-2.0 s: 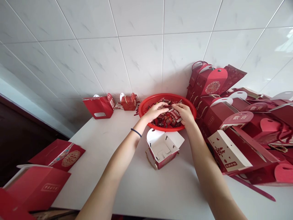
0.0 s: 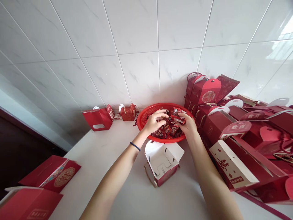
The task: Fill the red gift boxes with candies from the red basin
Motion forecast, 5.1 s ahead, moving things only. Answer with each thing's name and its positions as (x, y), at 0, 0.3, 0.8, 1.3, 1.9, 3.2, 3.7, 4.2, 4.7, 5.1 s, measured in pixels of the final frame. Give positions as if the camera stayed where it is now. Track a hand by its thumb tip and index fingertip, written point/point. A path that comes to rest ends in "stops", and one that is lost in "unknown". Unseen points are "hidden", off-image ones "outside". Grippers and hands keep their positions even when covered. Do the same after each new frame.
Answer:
handful of red wrapped candies: (179, 118) (182, 117) (182, 116) (182, 117) (181, 117) (175, 121) (162, 144) (162, 151) (156, 169) (156, 169)
left hand: (164, 122)/(169, 118) (166, 137)/(172, 140) (166, 135)/(176, 126) (165, 128)/(173, 126) (164, 135)/(167, 132) (155, 156)/(161, 145) (144, 161)/(151, 149) (143, 163)/(152, 150) stops
right hand: (177, 114)/(180, 113) (181, 113)/(185, 112) (182, 113)/(186, 112) (182, 113)/(186, 112) (181, 113)/(185, 113) (168, 129)/(166, 120) (159, 156)/(156, 151) (153, 155)/(154, 158) (146, 136)/(151, 145) (155, 144)/(156, 142)

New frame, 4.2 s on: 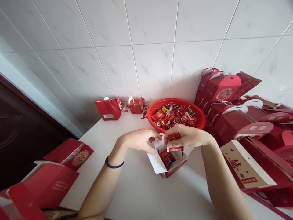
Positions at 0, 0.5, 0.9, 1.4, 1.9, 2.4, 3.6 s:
red gift box with rope handles: (169, 159) (169, 158) (169, 157) (169, 157) (167, 161) (168, 164) (169, 165)
handful of red wrapped candies: (174, 143) (167, 159) (167, 159) (167, 159) hidden hidden hidden
left hand: (154, 153)/(162, 142) (154, 154)/(162, 141) (154, 155)/(161, 140) (151, 170)/(162, 145) (159, 154)/(170, 136) (162, 162)/(163, 154) (170, 163)/(166, 155)
right hand: (166, 146)/(166, 149) (162, 126)/(165, 137) (167, 136)/(168, 135) (187, 153)/(195, 149) (179, 169)/(175, 153) (174, 163)/(172, 157) (197, 150)/(193, 150)

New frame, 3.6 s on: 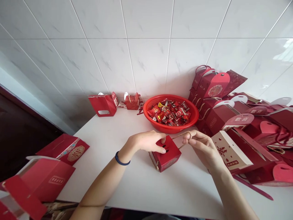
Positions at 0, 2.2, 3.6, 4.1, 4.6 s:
red gift box with rope handles: (165, 154) outside (280, 154) stops
red gift box with round gold emblem: (65, 150) (65, 150) (65, 150) (65, 150) (71, 147)
left hand: (166, 153)/(162, 146) (172, 131)/(176, 129) (169, 132)/(173, 130) (127, 104)/(125, 104) (96, 136)/(87, 124)
right hand: (189, 139)/(186, 140) outside unknown

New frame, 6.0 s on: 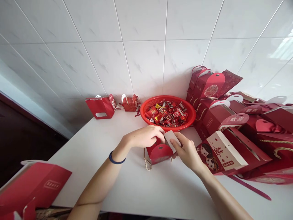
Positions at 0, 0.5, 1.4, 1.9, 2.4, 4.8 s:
red gift box with round gold emblem: (160, 150) (157, 154) (154, 153) (156, 152) (160, 148) (163, 148)
left hand: (152, 139)/(165, 147) (148, 164)/(163, 155) (148, 158)/(155, 138) (149, 161)/(160, 138) unknown
right hand: (169, 139)/(168, 140) (170, 139)/(166, 130) (165, 150)/(166, 151) (169, 158)/(171, 142) (171, 152)/(174, 141) (172, 107)/(174, 106)

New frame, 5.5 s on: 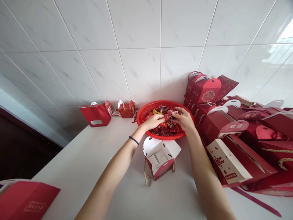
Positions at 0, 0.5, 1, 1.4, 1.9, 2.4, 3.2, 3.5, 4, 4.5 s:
left hand: (166, 118)/(168, 120) (164, 115)/(164, 117) (166, 116)/(166, 113) (167, 125)/(167, 126) (157, 126)/(165, 121) (154, 126)/(159, 125) (157, 129)/(160, 128) (162, 115)/(164, 113) (162, 110)/(162, 110) (164, 110)/(164, 109)
right hand: (171, 114)/(174, 108) (172, 114)/(174, 110) (168, 118)/(169, 112) (176, 110)/(178, 112) (177, 110)/(181, 111) (177, 110)/(181, 111) (178, 111)/(181, 108) (177, 111)/(181, 109) (176, 112)/(179, 109) (176, 112)/(178, 109)

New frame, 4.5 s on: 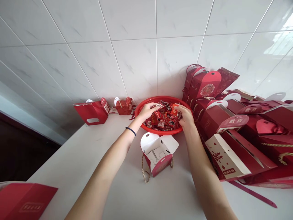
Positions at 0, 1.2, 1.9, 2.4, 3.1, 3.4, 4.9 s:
handful of red and orange wrapped candies: (176, 111) (179, 111) (179, 111) (180, 111) (179, 111) (176, 108) (154, 161)
left hand: (161, 106)/(161, 105) (169, 123)/(176, 119) (173, 126)/(171, 126) (171, 124)/(170, 125) (171, 125)/(171, 125) (160, 133)/(162, 128) (140, 158)/(148, 141)
right hand: (173, 108)/(175, 104) (181, 105)/(182, 104) (180, 104)/(182, 104) (180, 104)/(181, 104) (179, 104)/(181, 104) (173, 100)/(174, 101) (145, 137)/(147, 138)

